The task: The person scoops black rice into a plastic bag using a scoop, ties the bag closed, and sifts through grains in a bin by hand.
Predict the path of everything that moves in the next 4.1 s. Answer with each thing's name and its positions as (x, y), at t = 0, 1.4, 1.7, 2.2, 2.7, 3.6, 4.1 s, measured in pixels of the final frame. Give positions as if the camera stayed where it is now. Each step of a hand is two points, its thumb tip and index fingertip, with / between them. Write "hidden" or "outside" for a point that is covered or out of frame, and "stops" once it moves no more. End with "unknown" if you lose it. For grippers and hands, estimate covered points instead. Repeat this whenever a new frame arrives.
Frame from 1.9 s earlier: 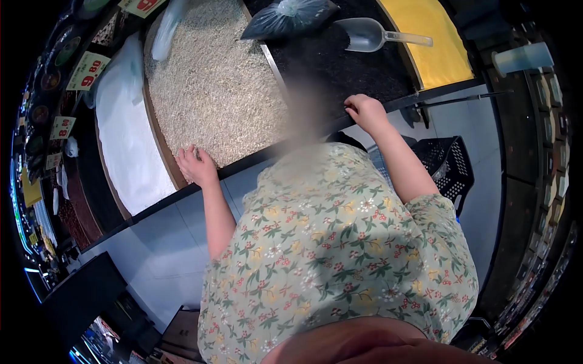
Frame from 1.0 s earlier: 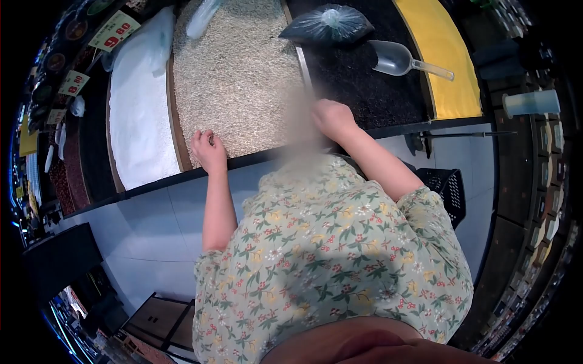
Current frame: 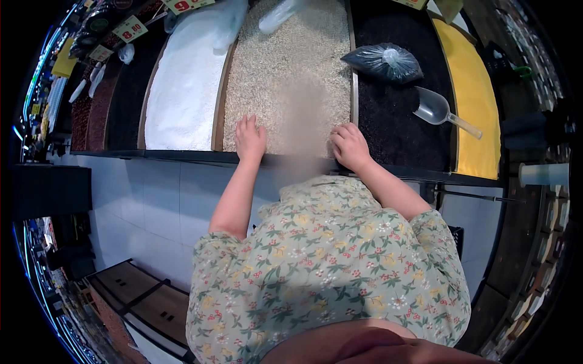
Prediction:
pale barley grains: (284, 77) (284, 77) (284, 77) (294, 77) (297, 85) (295, 81) (295, 86)
right hand: (336, 144)/(335, 139) (332, 147)/(329, 132) (309, 122)/(315, 98) (293, 94)/(299, 73) (306, 85)/(309, 71) (309, 114)/(312, 97) (303, 105)/(309, 89)

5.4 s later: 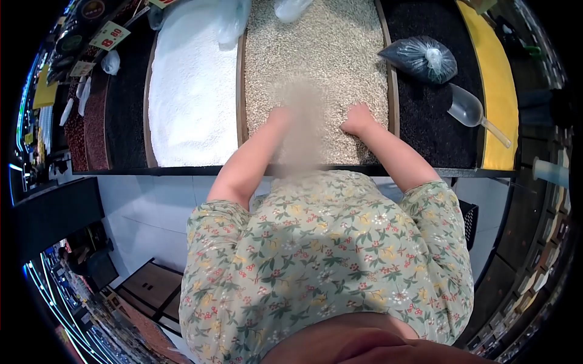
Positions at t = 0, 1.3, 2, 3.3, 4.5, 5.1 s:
pale barley grains: (317, 82) (318, 90) (319, 90) (319, 84) (304, 109) (295, 108)
left hand: (288, 120)/(285, 122) (298, 85)/(297, 82) (303, 81)/(300, 79) (308, 91)/(308, 80) (295, 118)/(293, 120) (277, 97)/(299, 91)
right hand: (343, 125)/(349, 118) (332, 84)/(340, 78) (323, 81)/(335, 78) (341, 104)/(342, 101) (331, 126)/(327, 108) (330, 126)/(326, 108)

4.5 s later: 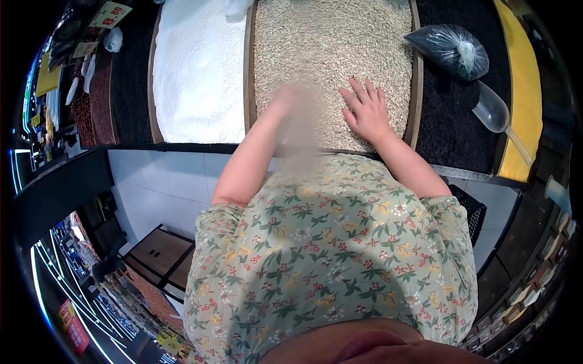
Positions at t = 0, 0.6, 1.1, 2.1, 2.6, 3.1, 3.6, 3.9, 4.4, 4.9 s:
pale barley grains: (319, 86) (306, 91) (304, 99) (269, 95) (275, 94) (284, 96) (304, 100) (313, 99) (297, 89) (287, 90)
left hand: (308, 97)/(306, 98) (286, 80)/(312, 74) (299, 104)/(312, 76) (255, 90)/(275, 79) (257, 87)/(282, 80) (264, 91)/(279, 89) (307, 96)/(306, 102) (301, 88)/(315, 85) (264, 74)/(301, 60) (253, 76)/(295, 57)

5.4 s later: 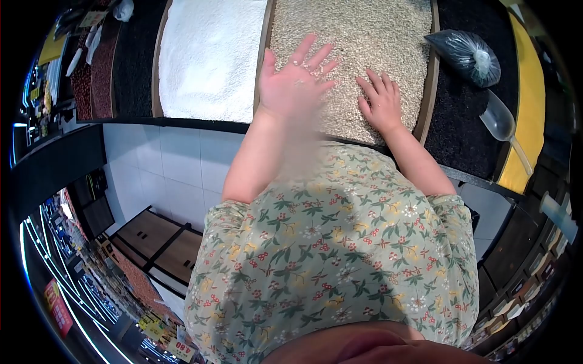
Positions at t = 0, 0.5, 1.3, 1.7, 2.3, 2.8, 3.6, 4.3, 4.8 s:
pale barley grains: (308, 70) (306, 78) (327, 83) (330, 64) (331, 72) (331, 80) (336, 86) (340, 91) (338, 99)
left hand: (267, 49)/(314, 37) (289, 81)/(292, 84) (320, 73)/(330, 74) (312, 57)/(336, 52) (326, 78)/(337, 58) (336, 94)/(344, 85) (339, 96)/(353, 91) (343, 104)/(351, 94) (344, 109)/(353, 99)
right hand: (362, 98)/(359, 80) (361, 97)/(358, 79) (362, 98)/(359, 79) (361, 97)/(359, 79) (367, 93)/(366, 74) (343, 91)/(345, 82) (351, 92)/(347, 81) (354, 92)/(354, 87) (349, 100)/(351, 94)

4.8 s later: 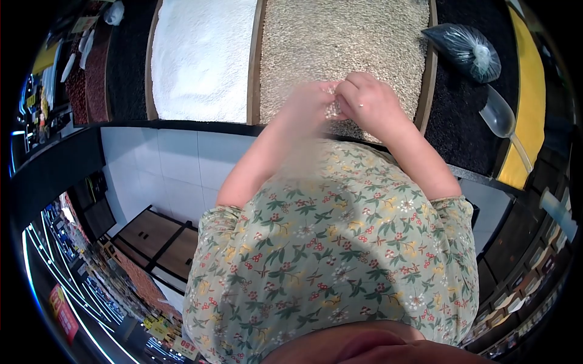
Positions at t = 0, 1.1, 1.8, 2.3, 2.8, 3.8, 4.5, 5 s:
pale barley grains: (332, 100) (340, 67) (349, 63) (349, 63) (349, 63) (356, 69) (348, 69) (357, 68)
left hand: (338, 109)/(347, 99) (310, 58)/(309, 54) (312, 58)/(311, 58) (305, 72)/(303, 71) (362, 127)/(358, 127) (362, 118)/(374, 102) (354, 68)/(365, 58) (372, 94)/(371, 86)
right hand: (344, 100)/(345, 94) (420, 101)/(423, 99) (447, 102)/(449, 101) (454, 105)/(455, 99) (365, 124)/(372, 119) (438, 112)/(446, 104) (408, 116)/(416, 101) (365, 134)/(363, 127)

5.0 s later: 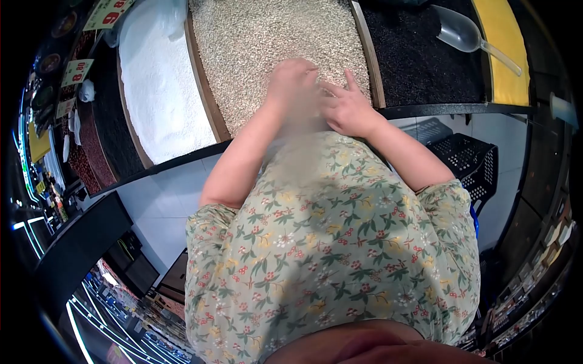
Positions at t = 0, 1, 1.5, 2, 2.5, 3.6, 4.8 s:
pale barley grains: (282, 59) (272, 55) (281, 50) (298, 55) (300, 55) (291, 56) (289, 57)
left hand: (316, 77)/(314, 69) (357, 88)/(365, 70) (305, 43)/(311, 28) (282, 44)/(282, 26) (269, 77)/(241, 65) (339, 65)/(324, 37) (331, 48)/(309, 22)
right hand: (330, 120)/(326, 113) (370, 90)/(373, 68) (378, 89)/(381, 68) (397, 87)/(402, 67) (403, 88)/(408, 68) (397, 90)/(403, 68) (398, 91)/(404, 70)

